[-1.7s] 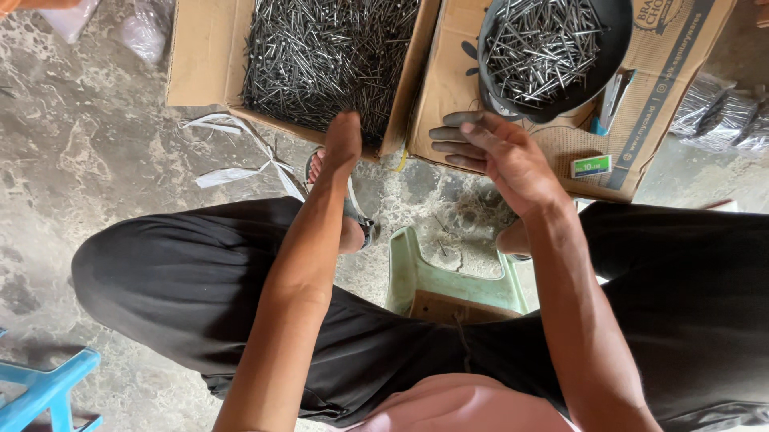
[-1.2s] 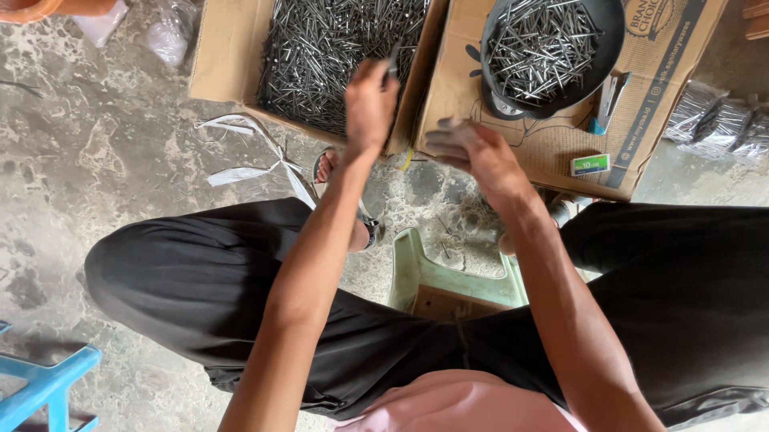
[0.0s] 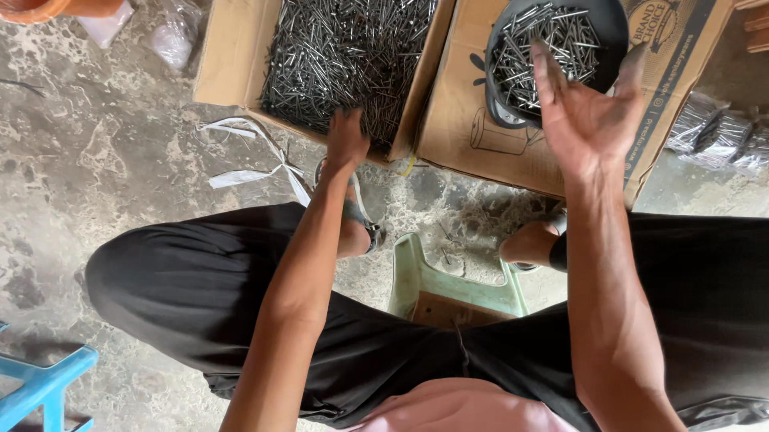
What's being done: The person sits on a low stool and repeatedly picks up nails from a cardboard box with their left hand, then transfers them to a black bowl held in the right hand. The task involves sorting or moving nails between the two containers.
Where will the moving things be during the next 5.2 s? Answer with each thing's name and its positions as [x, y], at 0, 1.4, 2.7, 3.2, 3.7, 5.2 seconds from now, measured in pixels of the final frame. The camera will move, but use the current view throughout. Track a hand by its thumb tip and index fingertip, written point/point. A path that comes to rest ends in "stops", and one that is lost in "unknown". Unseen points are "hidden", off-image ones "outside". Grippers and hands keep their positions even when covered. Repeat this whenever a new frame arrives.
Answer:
small bunch of steel nails: hidden hidden [348, 101] [518, 103] [562, 90] hidden
left hand: [363, 137]/[361, 107] [328, 119]/[341, 83] [357, 102]/[357, 89] [498, 117]/[516, 108] [385, 68]/[388, 46] [360, 117]/[369, 117]
right hand: [647, 57]/[543, 46] [473, 126]/[459, 121] [446, 142]/[448, 128] [544, 81]/[503, 101] [646, 75]/[545, 63] [505, 119]/[479, 112]

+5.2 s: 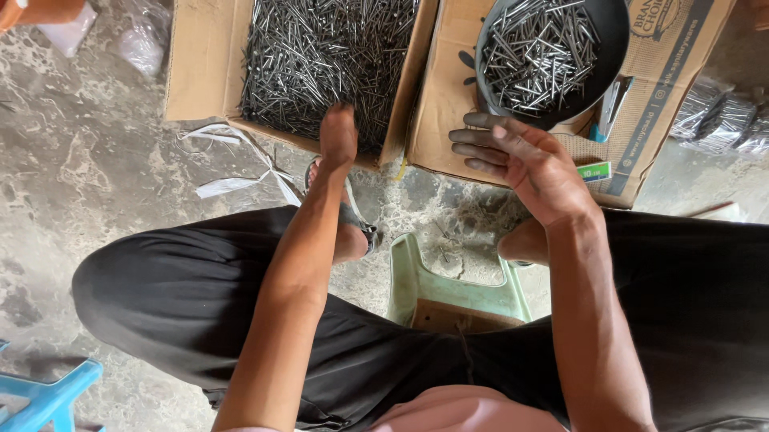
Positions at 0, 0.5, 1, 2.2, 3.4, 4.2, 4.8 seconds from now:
small bunch of steel nails: hidden [350, 68] [524, 110] hidden hidden hidden hidden
small bunch of steel nails: hidden hidden hidden hidden [338, 100] [525, 112] hidden
left hand: [346, 116]/[355, 116] [349, 68]/[354, 61] [501, 147]/[525, 144] [350, 133]/[357, 109] [353, 121]/[350, 105] [506, 129]/[530, 117] [366, 91]/[362, 74]
right hand: [495, 129]/[468, 119] [469, 137]/[450, 120] [536, 97]/[501, 99] [560, 93]/[541, 74] [497, 135]/[482, 112] [546, 99]/[504, 98] [613, 81]/[561, 74]

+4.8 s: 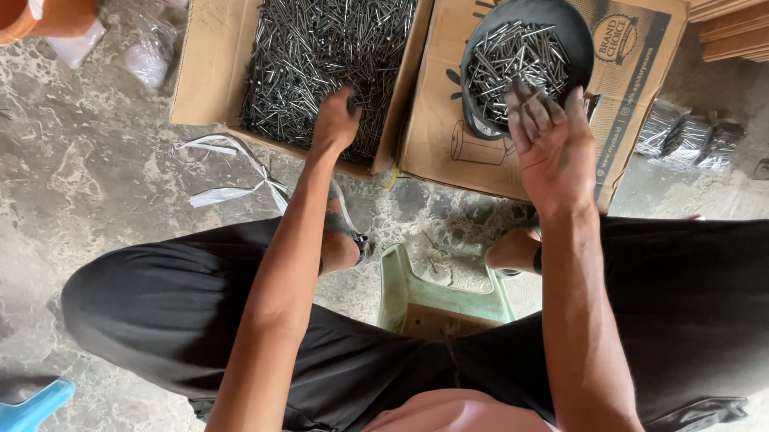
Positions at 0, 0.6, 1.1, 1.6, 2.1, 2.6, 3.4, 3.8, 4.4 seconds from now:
small bunch of steel nails: hidden hidden hidden hidden hidden [355, 116] [349, 119] [345, 120] [408, 112]
left hand: [361, 107]/[357, 92] [371, 106]/[385, 83] [379, 97]/[388, 79] [386, 69]/[394, 75] [381, 107]/[379, 99] [360, 122]/[358, 118] [377, 119]/[372, 105] [349, 125]/[347, 118] [408, 104]/[414, 91]
right hand: [580, 93]/[536, 89] [538, 108]/[518, 96] [522, 115]/[502, 105] [499, 142]/[482, 133] [498, 148]/[479, 133] [482, 163]/[468, 153] [478, 147]/[465, 138] [474, 151]/[461, 143] [455, 141]/[419, 155]

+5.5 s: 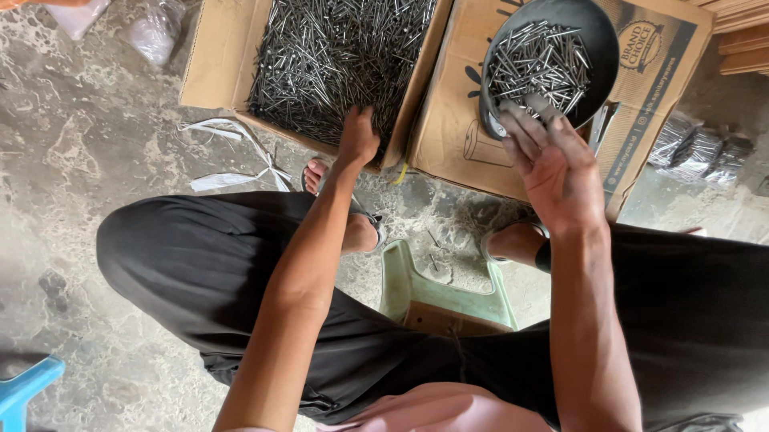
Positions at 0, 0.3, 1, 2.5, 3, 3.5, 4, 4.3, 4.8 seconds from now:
small bunch of steel nails: hidden hidden hidden [434, 62] [540, 128] hidden hidden hidden hidden
left hand: [376, 130]/[372, 112] [380, 106]/[383, 87] [386, 93]/[393, 87] [425, 62]/[430, 49] [533, 153]/[548, 117] [366, 130]/[369, 128] [395, 98]/[383, 78] [396, 95]/[388, 64] [390, 90]/[392, 87]
right hand: [560, 119]/[531, 98] [532, 135]/[514, 119] [511, 143]/[496, 129] [474, 137]/[449, 139] [557, 115]/[536, 103] [612, 102]/[575, 78] [529, 134]/[511, 113] stops

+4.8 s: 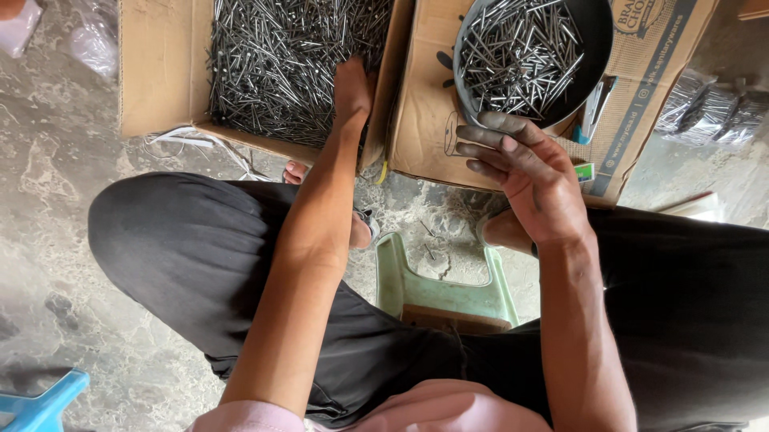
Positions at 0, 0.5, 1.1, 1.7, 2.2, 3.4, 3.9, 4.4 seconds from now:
small bunch of steel nails: hidden [333, 89] [488, 109] hidden hidden hidden hidden hidden
small bunch of steel nails: hidden hidden hidden hidden hidden [322, 87] [504, 121] [531, 83]
left hand: [363, 75]/[365, 71] [339, 90]/[339, 85] [473, 116]/[484, 117] [330, 61]/[332, 45] [354, 149]/[362, 115] [315, 79]/[322, 82] [493, 139]/[500, 139] [359, 46]/[363, 19]
right hand: [505, 143]/[484, 121] [475, 154]/[453, 127] [516, 121]/[467, 95] [608, 114]/[532, 82] [499, 134]/[481, 101] [474, 159]/[458, 123] [530, 111]/[478, 111] [600, 104]/[544, 77]

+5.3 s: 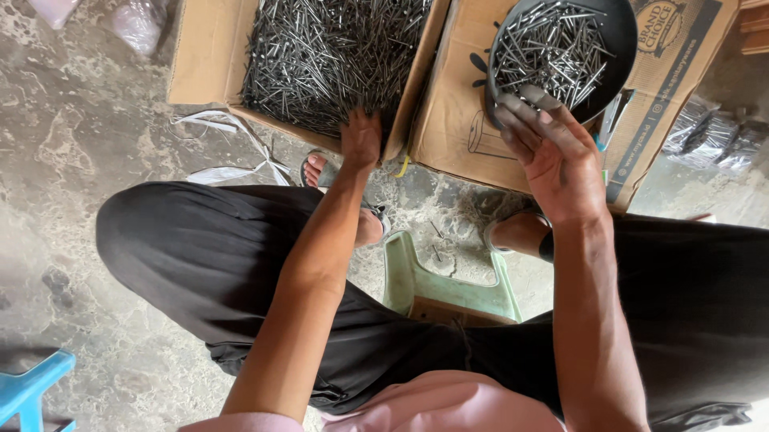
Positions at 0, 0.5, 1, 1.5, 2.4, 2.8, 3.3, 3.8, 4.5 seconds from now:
small bunch of steel nails: hidden hidden [351, 100] [471, 58] [572, 91] hidden hidden hidden hidden
left hand: [370, 133]/[373, 116] [371, 131]/[368, 132] [352, 96]/[354, 89] [470, 62]/[474, 47] [434, 40]/[444, 29] [377, 121]/[371, 105] [370, 61]/[363, 35] [370, 25]/[381, 37] [360, 76]/[360, 76]
right hand: [542, 119]/[527, 89] [540, 117]/[525, 92] [541, 123]/[525, 98] [500, 128]/[483, 111] [622, 85]/[575, 63] [560, 101]/[536, 86] [451, 144]/[436, 134] [448, 143]/[432, 138] [462, 151]/[449, 137]

